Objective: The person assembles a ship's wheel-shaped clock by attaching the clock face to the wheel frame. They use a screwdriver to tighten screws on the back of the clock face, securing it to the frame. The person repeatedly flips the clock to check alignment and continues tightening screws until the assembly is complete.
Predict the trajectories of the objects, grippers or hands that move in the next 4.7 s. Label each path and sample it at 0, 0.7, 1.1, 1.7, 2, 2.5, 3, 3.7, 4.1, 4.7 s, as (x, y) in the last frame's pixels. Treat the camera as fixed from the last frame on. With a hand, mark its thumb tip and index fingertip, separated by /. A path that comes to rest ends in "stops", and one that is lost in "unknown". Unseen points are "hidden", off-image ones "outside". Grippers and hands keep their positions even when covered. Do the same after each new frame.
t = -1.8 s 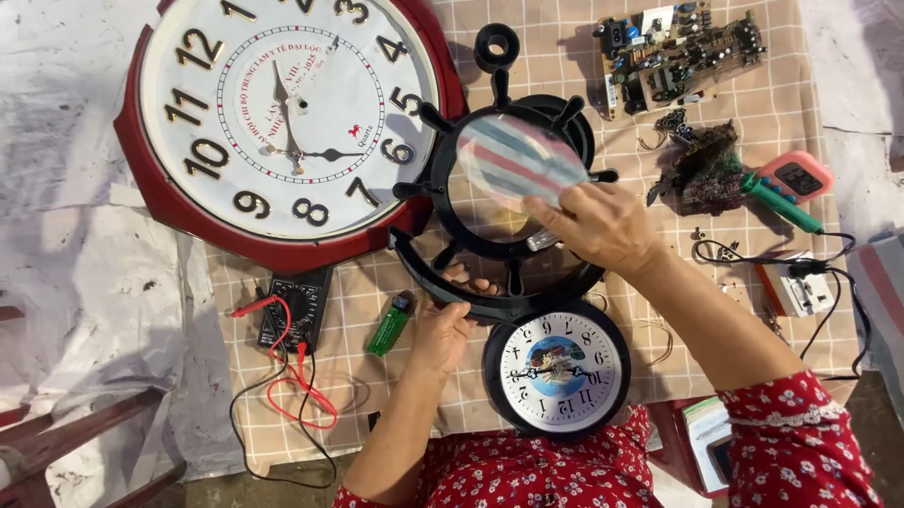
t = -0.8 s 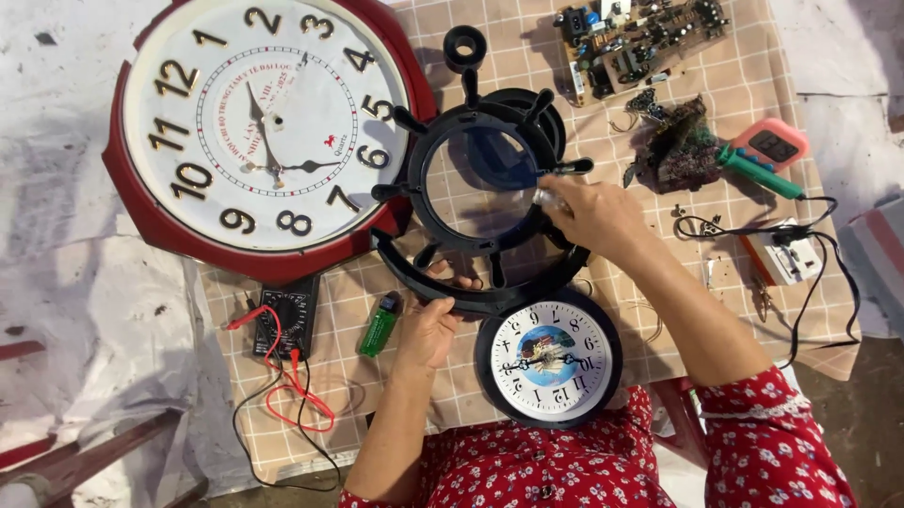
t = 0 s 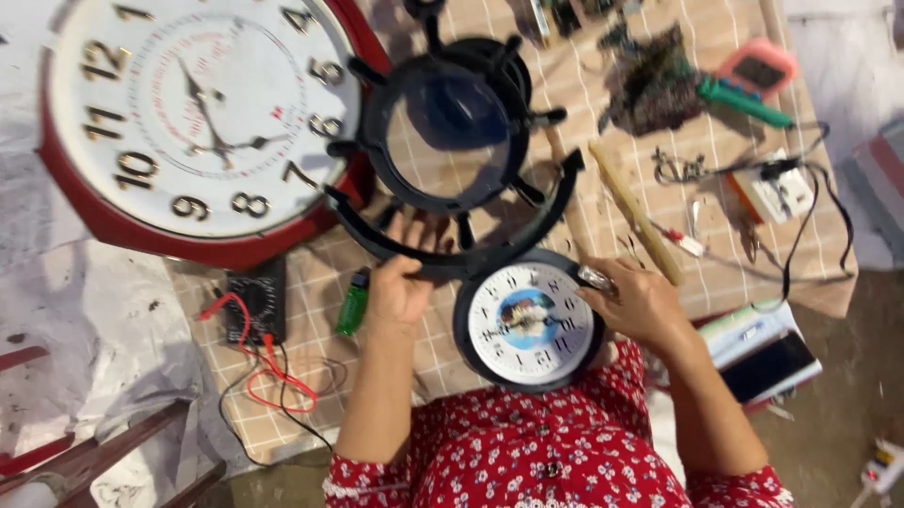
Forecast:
black ship's wheel and anchor clock frame: (446, 144) (399, 138) (507, 236) (528, 257) stops
small round clock face with black back: (530, 322) (648, 299) (768, 249) (652, 197) (639, 200) (641, 218) (555, 253) (536, 236) (533, 255) (530, 254)
clear round clock glass: (446, 134) (395, 120) (514, 242) (533, 242) (536, 238) (506, 271) (506, 271) hidden hidden hidden
clear-handled screwdriver: (593, 279) (771, 319) (765, 302) (755, 273) (751, 269) (765, 297) (638, 350) (651, 306) (639, 258) (611, 263)
left hand: (420, 265)/(403, 213) (367, 278)/(342, 216) (464, 353)/(459, 292) (469, 362)/(475, 325) (462, 375)/(465, 383) (445, 357)/(450, 341) (433, 248)/(468, 241) (466, 274)/(458, 240) (471, 281)/(465, 253) (466, 273)/(453, 254)
right hand: (579, 295)/(580, 263) (726, 338)/(719, 292) (815, 326)/(855, 343) (708, 259)/(735, 247) (698, 262)/(727, 242) (709, 281)/(742, 265) (621, 304)/(636, 299) (628, 282)/(629, 266) (616, 266)/(614, 239) (599, 270)/(598, 244)

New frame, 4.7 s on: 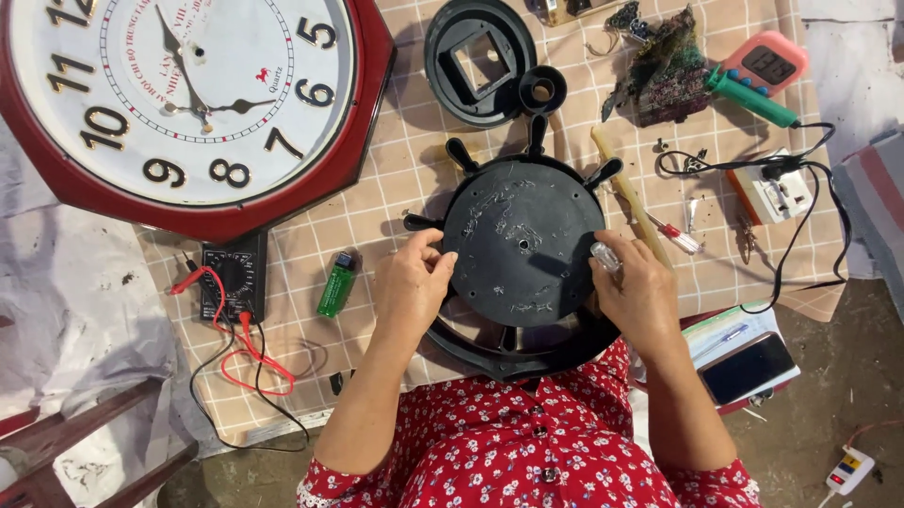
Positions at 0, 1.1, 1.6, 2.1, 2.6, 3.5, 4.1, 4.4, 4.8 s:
black ship's wheel and anchor clock frame: (523, 254) (522, 243) (521, 243) (530, 253) (516, 253) (506, 258) (503, 258) (495, 255) (504, 255)
small round clock face with black back: (524, 243) (525, 231) (523, 231) (533, 238) (518, 232) (514, 229) (507, 237) (507, 230) (516, 228)
clear-handled screwdriver: (606, 257) (630, 242) (641, 250) (662, 224) (643, 184) (550, 317) (567, 242) (536, 271) (562, 291)
left hand: (457, 259)/(445, 239) (454, 249)/(442, 223) (432, 243)/(409, 210) (419, 265)/(431, 236) (433, 279)/(425, 230) (472, 290)/(463, 278) (473, 296)/(465, 288) (468, 301)/(462, 290) (470, 297)/(468, 279)
right hand: (593, 264)/(594, 237) (618, 258)/(624, 223) (627, 265)/(638, 235) (634, 249)/(644, 219) (630, 206)/(633, 173) (548, 320)/(536, 288) (556, 259)/(552, 238) (530, 295)/(526, 263) (551, 317)/(545, 275)

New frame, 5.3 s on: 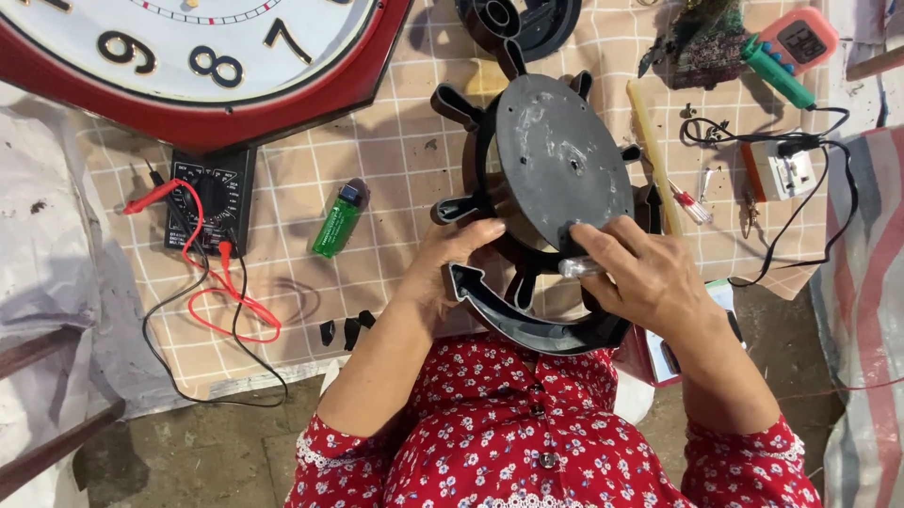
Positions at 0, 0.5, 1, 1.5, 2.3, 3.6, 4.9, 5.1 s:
black ship's wheel and anchor clock frame: (544, 195) (538, 198) (529, 196) (526, 194) (511, 188) (521, 192) (520, 180) (520, 188)
small round clock face with black back: (565, 164) (560, 171) (574, 166) (543, 182) (535, 179) (542, 174) (529, 167) (528, 171)
clear-handled screwdriver: (579, 267) (586, 276) (647, 260) (554, 292) (540, 294) (570, 293) (594, 271) (557, 264)
left hand: (509, 226)/(500, 208) (512, 228)/(509, 209) (499, 233)/(506, 186) (486, 226)/(485, 212) (484, 225)/(477, 200) (479, 232)/(478, 204) (436, 267)/(423, 193) (431, 278)/(413, 203)
right hand: (584, 259)/(568, 230) (576, 261)/(566, 238) (618, 247)/(617, 220) (559, 276)/(542, 255) (543, 275)/(524, 257) (574, 273)/(560, 254) (584, 253)/(575, 235) (551, 270)/(556, 238)

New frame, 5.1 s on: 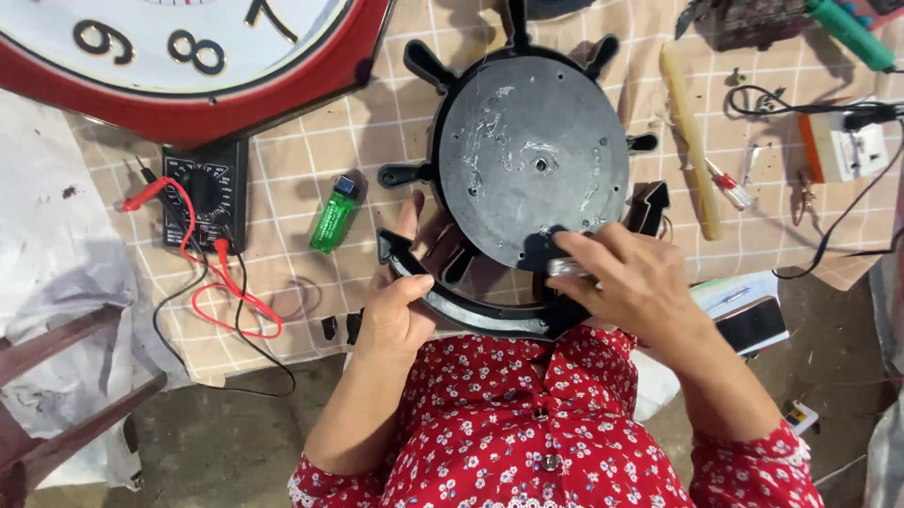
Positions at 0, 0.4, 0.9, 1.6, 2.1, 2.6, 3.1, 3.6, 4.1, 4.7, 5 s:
black ship's wheel and anchor clock frame: (525, 183) (528, 183) (521, 182) (530, 186) (521, 190) (517, 185) (538, 182) (536, 174) (596, 187) (660, 198) (669, 206)
small round clock face with black back: (535, 164) (554, 162) (561, 167) (550, 164) (571, 165) (528, 169) (545, 168) (543, 148) (618, 161) (725, 173) (743, 173)
clear-handled screwdriver: (565, 267) (594, 291) (590, 311) (585, 301) (609, 305) (691, 238) (662, 185) (684, 148) (668, 289) (779, 352) (807, 347)
left hand: (427, 283)/(410, 200) (426, 281)/(409, 206) (401, 269)/(407, 208) (423, 256)/(427, 172) (454, 280)/(445, 203) (445, 278)/(441, 203) (441, 271)/(441, 197) (416, 250)/(435, 171) (422, 281)/(449, 176) (420, 325)/(454, 185) (407, 337)/(454, 186)
right hand: (559, 272)/(564, 239) (602, 265)/(586, 244) (603, 269)/(578, 257) (586, 267)/(575, 259) (603, 266)/(597, 260) (667, 215)/(664, 199) (636, 189)/(643, 156) (647, 172)/(653, 125) (679, 270)/(669, 252) (882, 284)/(815, 317) outside/(838, 301)

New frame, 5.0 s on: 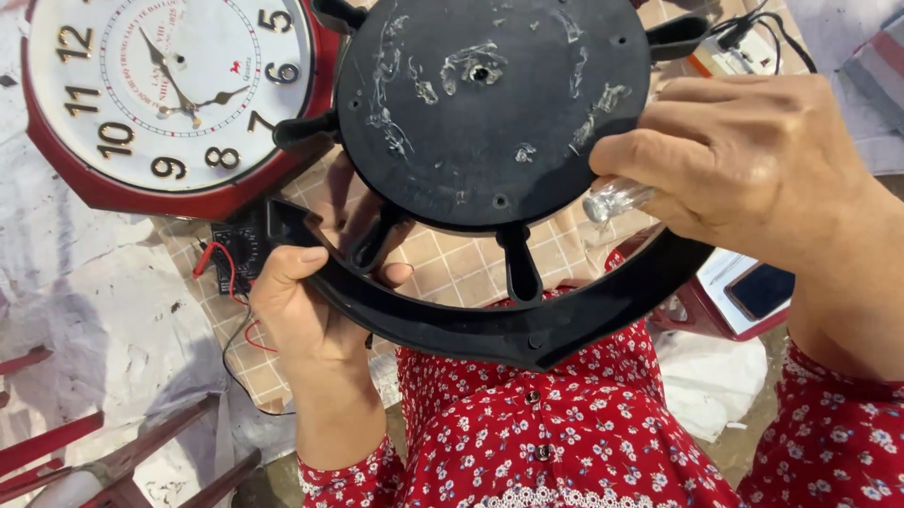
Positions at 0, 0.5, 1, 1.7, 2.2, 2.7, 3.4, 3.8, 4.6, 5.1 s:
black ship's wheel and anchor clock frame: (492, 138) (496, 135) (486, 129) (482, 143) (483, 135) (509, 145) (514, 144) (526, 160) (525, 165) (485, 180)
small round clock face with black back: (489, 93) (494, 92) (484, 87) (482, 110) (482, 101) (513, 111) (511, 113) (528, 128) (527, 138) (484, 167)
clear-handled screwdriver: (616, 200) (627, 193) (560, 209) (539, 210) (547, 120) (542, 4) (479, 124) (457, 73) (447, 97) (650, 127)
left hand: (320, 258)/(350, 170) (315, 260)/(345, 167) (311, 257)/(344, 161) (356, 242)/(364, 202) (354, 261)/(369, 172) (366, 269)/(383, 171) (368, 269)/(383, 174) (378, 275)/(398, 179) (375, 269)/(403, 181) (398, 265)/(406, 209)
right hand: (678, 123)/(613, 157) (663, 133)/(629, 158) (585, 167)/(533, 179) (551, 189)/(503, 191) (566, 112)/(498, 90) (559, 6)/outside (478, 81)/(417, 83) (467, 51)/(421, 41) (462, 85)/(412, 67) (625, 130)/(612, 104)

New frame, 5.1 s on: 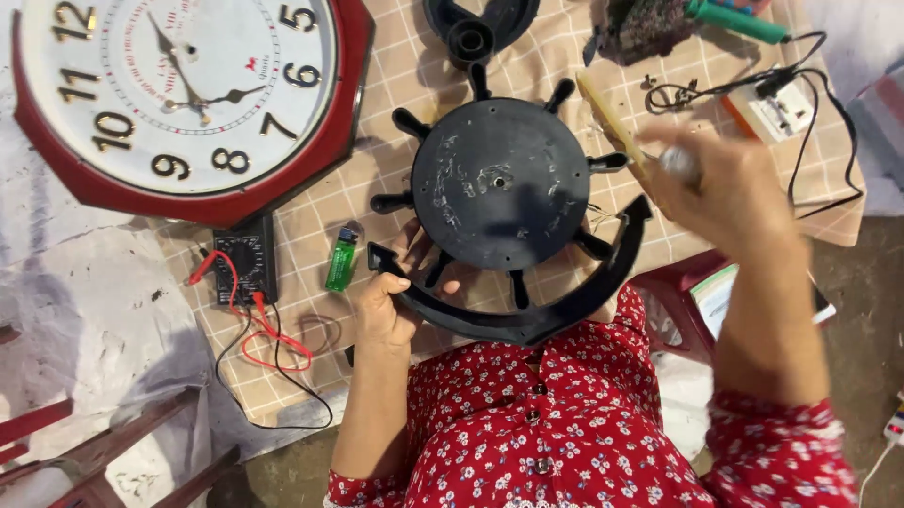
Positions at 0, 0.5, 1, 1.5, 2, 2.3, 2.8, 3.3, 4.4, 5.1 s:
clear-handled screwdriver: (678, 162) (598, 236) (589, 232) (578, 240) (602, 239) (595, 291) (608, 278) (611, 276) (604, 280) (612, 277)
left hand: (408, 281)/(417, 222) (415, 297)/(372, 262) (501, 267)/(501, 247) (494, 266)/(500, 253) (499, 265)/(506, 259) (506, 263)/(510, 258) (511, 261)/(514, 256) (511, 260)/(516, 257) (508, 261)/(518, 246) (507, 262)/(518, 247)
right hand: (652, 162)/(641, 135) (588, 246)/(586, 216) (582, 246)/(585, 211) (580, 252)/(580, 226) (595, 247)/(603, 222) (583, 308)/(588, 305) (584, 280)/(600, 298) (586, 274)/(599, 290) (579, 286)/(594, 299) (585, 283)/(601, 298)

